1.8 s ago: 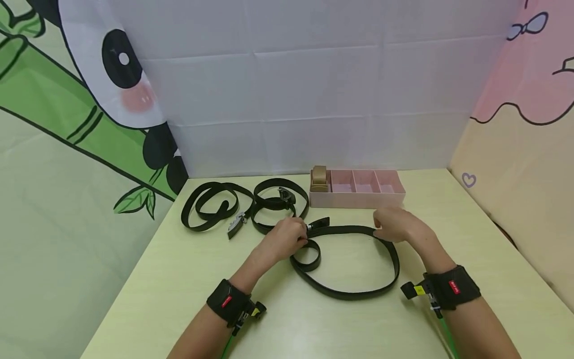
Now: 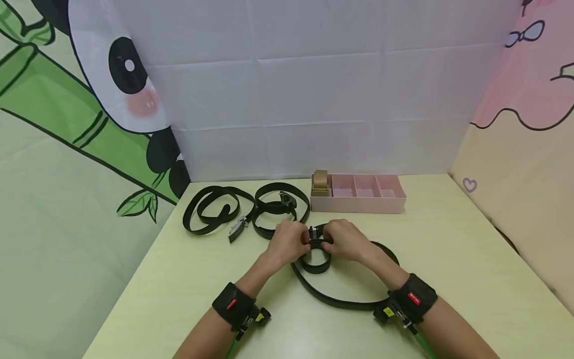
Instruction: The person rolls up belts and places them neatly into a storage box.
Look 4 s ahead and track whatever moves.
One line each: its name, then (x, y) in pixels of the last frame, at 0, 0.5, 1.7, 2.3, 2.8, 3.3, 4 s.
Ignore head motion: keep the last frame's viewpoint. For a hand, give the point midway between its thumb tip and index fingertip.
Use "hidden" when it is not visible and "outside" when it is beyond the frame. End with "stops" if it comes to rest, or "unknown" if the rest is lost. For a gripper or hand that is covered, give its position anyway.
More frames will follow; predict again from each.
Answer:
left hand: (300, 244) (301, 246) (276, 243) (281, 270) (296, 241) (284, 262) (304, 246)

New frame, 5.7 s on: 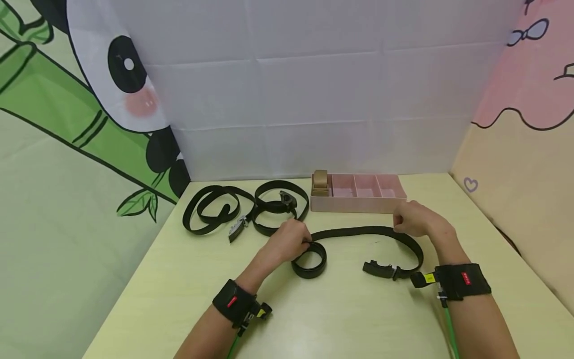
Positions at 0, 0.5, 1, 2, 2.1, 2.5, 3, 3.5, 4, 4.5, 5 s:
left hand: (300, 245) (302, 244) (301, 245) (298, 240) (299, 241) (301, 240) (302, 237) (303, 236) (305, 250) (295, 282) (275, 246)
right hand: (385, 230) (342, 224) (304, 233) (319, 236) (319, 236) (315, 238) (309, 240) (309, 240) (315, 239) (319, 240) (329, 243)

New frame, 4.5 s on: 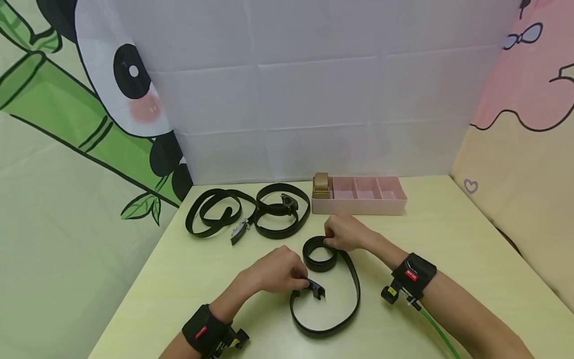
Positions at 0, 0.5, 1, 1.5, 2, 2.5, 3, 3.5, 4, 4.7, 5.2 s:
left hand: (297, 283) (276, 248) (288, 239) (270, 244) (300, 232) (286, 265) (288, 244) (306, 242) (308, 250) (302, 249) (303, 249)
right hand: (320, 242) (330, 244) (330, 246) (331, 247) (331, 248) (332, 247) (328, 250) (324, 251) (324, 250) (340, 243) (337, 265)

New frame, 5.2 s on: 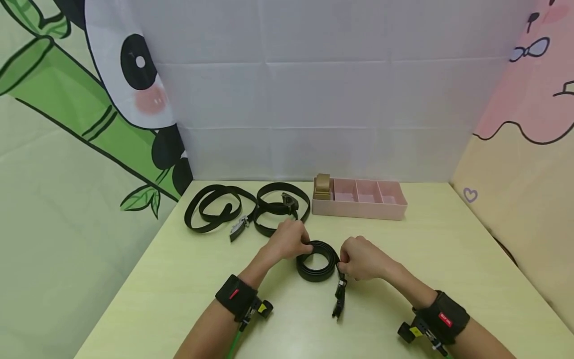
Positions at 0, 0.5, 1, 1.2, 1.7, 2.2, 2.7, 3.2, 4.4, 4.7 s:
black belt with dark buckle: (318, 263) (318, 264) (317, 265) (314, 265) (314, 265) (314, 263) (324, 239) (325, 240) (354, 177) (350, 179)
left hand: (301, 249) (300, 250) (300, 249) (299, 250) (300, 249) (306, 244) (316, 250) (315, 251) (344, 181) (340, 180)
right hand: (336, 267) (335, 264) (327, 277) (321, 276) (317, 274) (317, 268) (324, 245) (325, 244) (350, 177) (345, 176)

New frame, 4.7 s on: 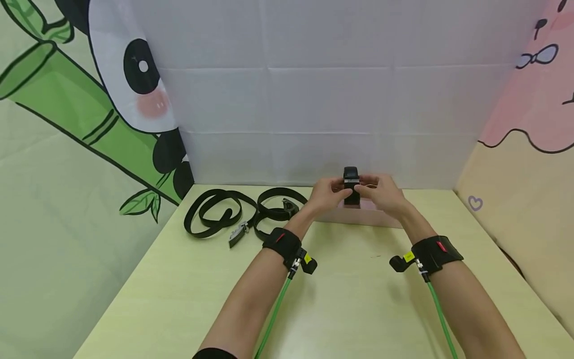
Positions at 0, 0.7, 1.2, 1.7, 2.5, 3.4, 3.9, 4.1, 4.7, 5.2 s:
black belt with dark buckle: (352, 185) (349, 189) (348, 193) stops
black belt with metal buckle: (279, 211) (279, 211) (279, 211) (279, 211) (279, 211) (282, 221) (299, 251) (311, 255) (321, 259) (321, 259)
left hand: (342, 186) (337, 191) (335, 200) (336, 194) (320, 207) (266, 227) (269, 251) (263, 262) (260, 283) (268, 286)
right hand: (346, 183) (343, 189) (342, 190) (341, 196) (347, 199) (284, 246) (326, 270) (345, 271) (356, 278) (353, 280)

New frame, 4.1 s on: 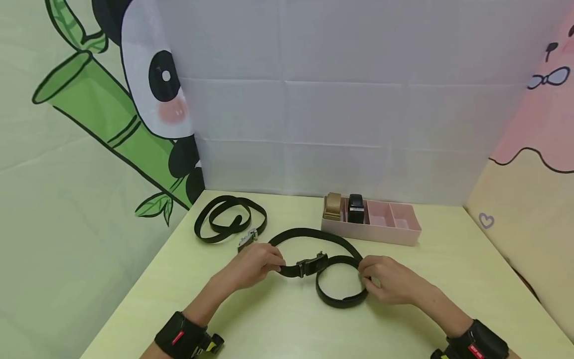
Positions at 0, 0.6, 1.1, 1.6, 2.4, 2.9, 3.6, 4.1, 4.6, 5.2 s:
black belt with metal buckle: (321, 262) (331, 267) (331, 267) (324, 265) (324, 259) (324, 259) (322, 267) (324, 274) stops
left hand: (272, 268) (269, 290) (276, 293) (303, 280) (338, 294) (335, 296) (324, 298) (317, 304) (319, 311) (326, 305)
right hand: (354, 281) (365, 289) (362, 290) (346, 290) (342, 292) (344, 291) (360, 292) (376, 283) (370, 271) (339, 255)

